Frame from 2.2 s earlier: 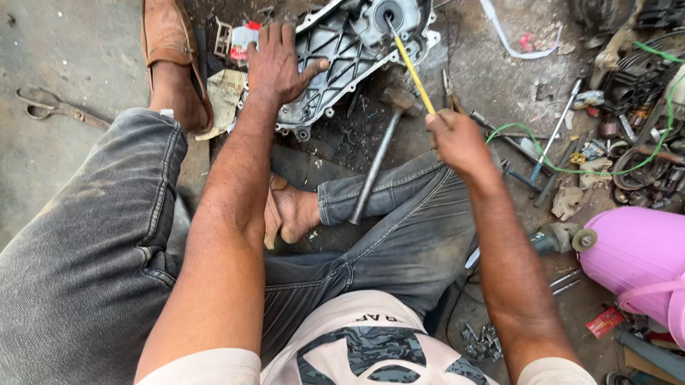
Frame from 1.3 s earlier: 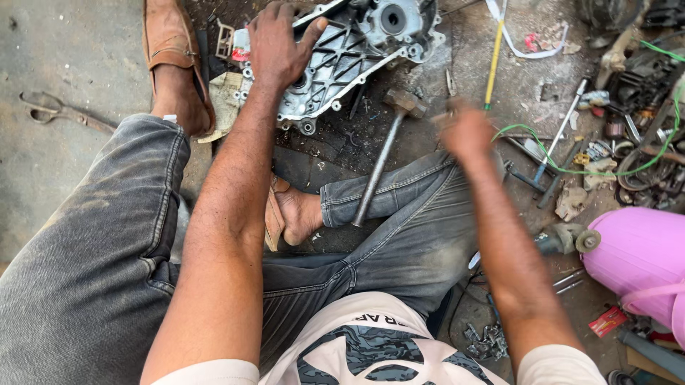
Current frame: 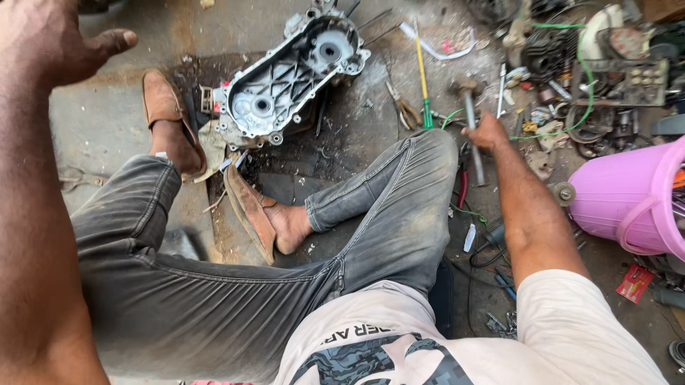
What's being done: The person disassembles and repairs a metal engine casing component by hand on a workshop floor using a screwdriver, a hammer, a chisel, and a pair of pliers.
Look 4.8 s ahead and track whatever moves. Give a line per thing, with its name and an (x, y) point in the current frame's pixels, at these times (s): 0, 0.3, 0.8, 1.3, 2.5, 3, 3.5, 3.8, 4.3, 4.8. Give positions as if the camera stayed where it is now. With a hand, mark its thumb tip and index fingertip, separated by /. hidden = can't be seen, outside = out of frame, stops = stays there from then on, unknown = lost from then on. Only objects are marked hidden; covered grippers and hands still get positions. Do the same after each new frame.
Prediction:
steel-handled hammer: (471, 128) (463, 130) (415, 135) stops
left hand: (147, 32)/outside (163, 84)/(107, 20) (193, 109)/(148, 51) (205, 98)/(160, 39) (203, 103)/(151, 40) unknown
right hand: (452, 126)/(474, 97) (445, 145)/(459, 118) (395, 169)/(396, 160) (416, 157)/(431, 146) (681, 180)/outside (471, 88)/(474, 71) (381, 123)/(381, 107) (371, 112)/(372, 97) (352, 37)/(353, 29) (353, 30)/(354, 27)

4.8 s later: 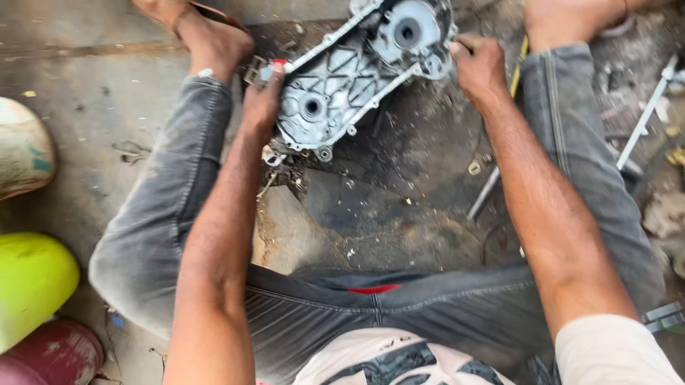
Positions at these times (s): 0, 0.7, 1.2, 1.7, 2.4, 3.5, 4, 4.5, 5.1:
metal engine casing: (355, 75) (330, 35) (327, 43) (369, 51) (361, 80) (329, 77) (323, 66) (331, 68) (331, 68)
steel-handled hammer: (490, 187) (490, 187) (490, 187) (490, 187) (490, 187) (490, 187) (490, 187) (490, 187) (498, 169)
left hand: (285, 57)/(288, 72) (260, 31)/outside (274, 80)/(222, 56) (302, 127)/(278, 95) (287, 135)/(277, 114) (228, 77)/(206, 22) (233, 112)/(180, 63) (255, 161)/(225, 106) (258, 175)/(241, 119)
right hand: (448, 36)/(449, 26) (420, 48)/(417, 24) (432, 124)/(439, 99) (423, 19)/outside (421, 99)/(445, 83) (327, 152)/(333, 151) (297, 132)/(304, 133) (371, 199)/(382, 189) (475, 182)/(497, 166)

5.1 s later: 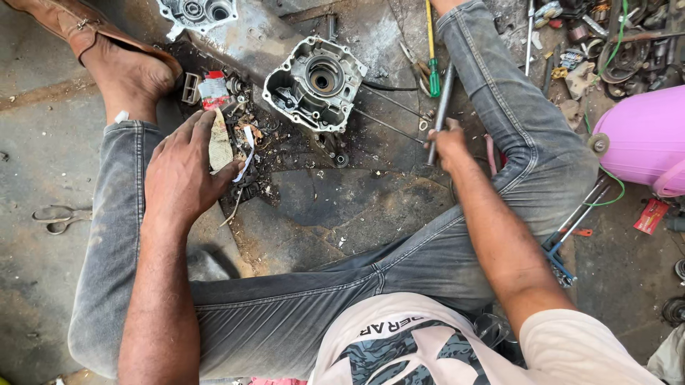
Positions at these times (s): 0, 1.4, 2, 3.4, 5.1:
pink plastic tool bucket: (642, 141) outside outside outside outside
left hand: (238, 165)/(205, 110) (270, 131)/(255, 77) (471, 147)/(474, 98) (609, 166)/(613, 123) (684, 145)/outside
right hand: (426, 128)/(438, 111) (684, 139)/outside (663, 176)/outside (683, 166)/outside outside

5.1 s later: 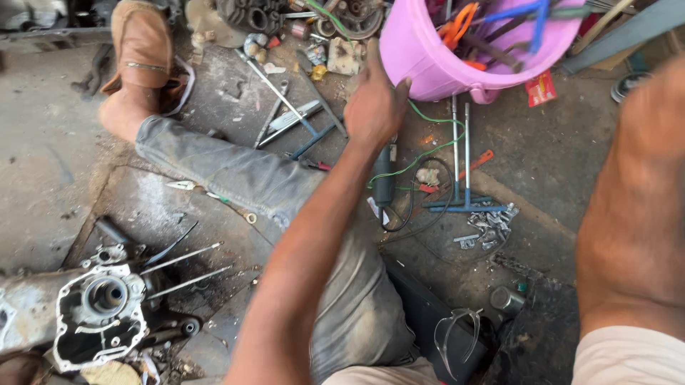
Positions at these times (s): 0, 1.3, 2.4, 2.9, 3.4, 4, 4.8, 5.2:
steel-handled hammer: hidden hidden (205, 258) (205, 258) (217, 200) (201, 227) (6, 383) outside
pink plastic tool bucket: (476, 43) (463, 44) hidden (304, 156) stops
left hand: (413, 79)/(368, 34) outside outside (6, 328)/(1, 322) (43, 305)/(49, 302) (48, 300)/(52, 291) (48, 300)/(63, 281) (71, 281)/(84, 271)
right hand: (624, 7)/(616, 14) (416, 103)/(391, 80) unknown

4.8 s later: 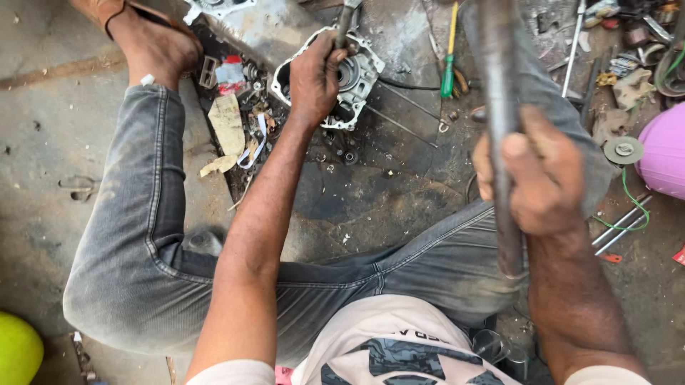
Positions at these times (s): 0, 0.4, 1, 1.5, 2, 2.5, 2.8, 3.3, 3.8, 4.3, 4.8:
metal engine casing: (284, 41) (284, 41) (284, 41) (284, 41) (284, 41) (284, 41) (284, 41) (284, 41) (305, 45) (303, 53) (299, 52)
steel-handled hammer: (501, 107) (438, 88) (479, 157) (420, 188) (398, 183) stops
long steel chisel: (344, 27) (341, 54) (316, 36) (280, 40) (264, 171) (278, 192) stops
left hand: (343, 48)/(348, 45) (348, 50)/(353, 52) (323, 46)/(327, 37) (246, 22)/(244, 15) (261, 153)/(251, 148) (263, 155)/(251, 145) (280, 132)/(263, 107) (359, 136)/(307, 60) (325, 92)/(264, 31) (330, 111)/(265, 35) (339, 104)/(268, 43)
right hand: (517, 136)/(487, 127) (454, 109)/(437, 116) (468, 185)/(467, 175) (416, 197)/(426, 190) (391, 192)/(401, 179) (385, 191)/(400, 181) (382, 188)/(398, 183) (381, 187)/(396, 178) (380, 186)/(396, 175) (381, 184)/(394, 158) (380, 184)/(394, 159)

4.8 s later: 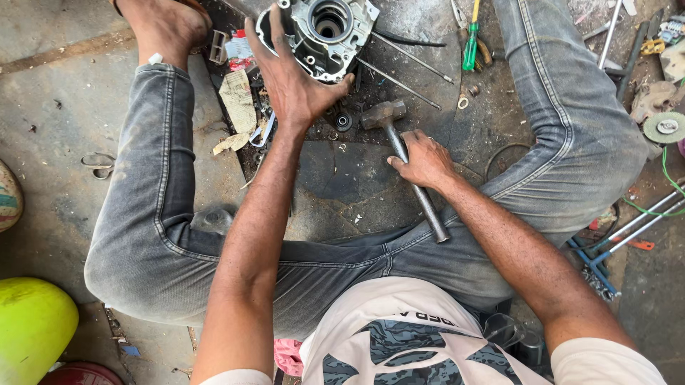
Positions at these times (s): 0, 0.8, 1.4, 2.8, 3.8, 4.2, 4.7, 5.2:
metal engine casing: (305, 21) (308, 22) (295, 15) (280, 4) outside outside (270, 11) (279, 16)
left hand: (348, 78)/(270, 12) (334, 68)/outside (327, 94)/(252, 20) (292, 32)/(292, 48) (260, 9)/(269, 32) (307, 90)/(306, 97) (316, 109)/(300, 100) (325, 108)/(309, 101)
right hand: (391, 163)/(407, 137) (379, 122)/(378, 102) (360, 194)/(346, 175) (333, 68)/(334, 31) outside (369, 155)/(362, 146) (375, 145)/(376, 133) (373, 92)/(394, 36)

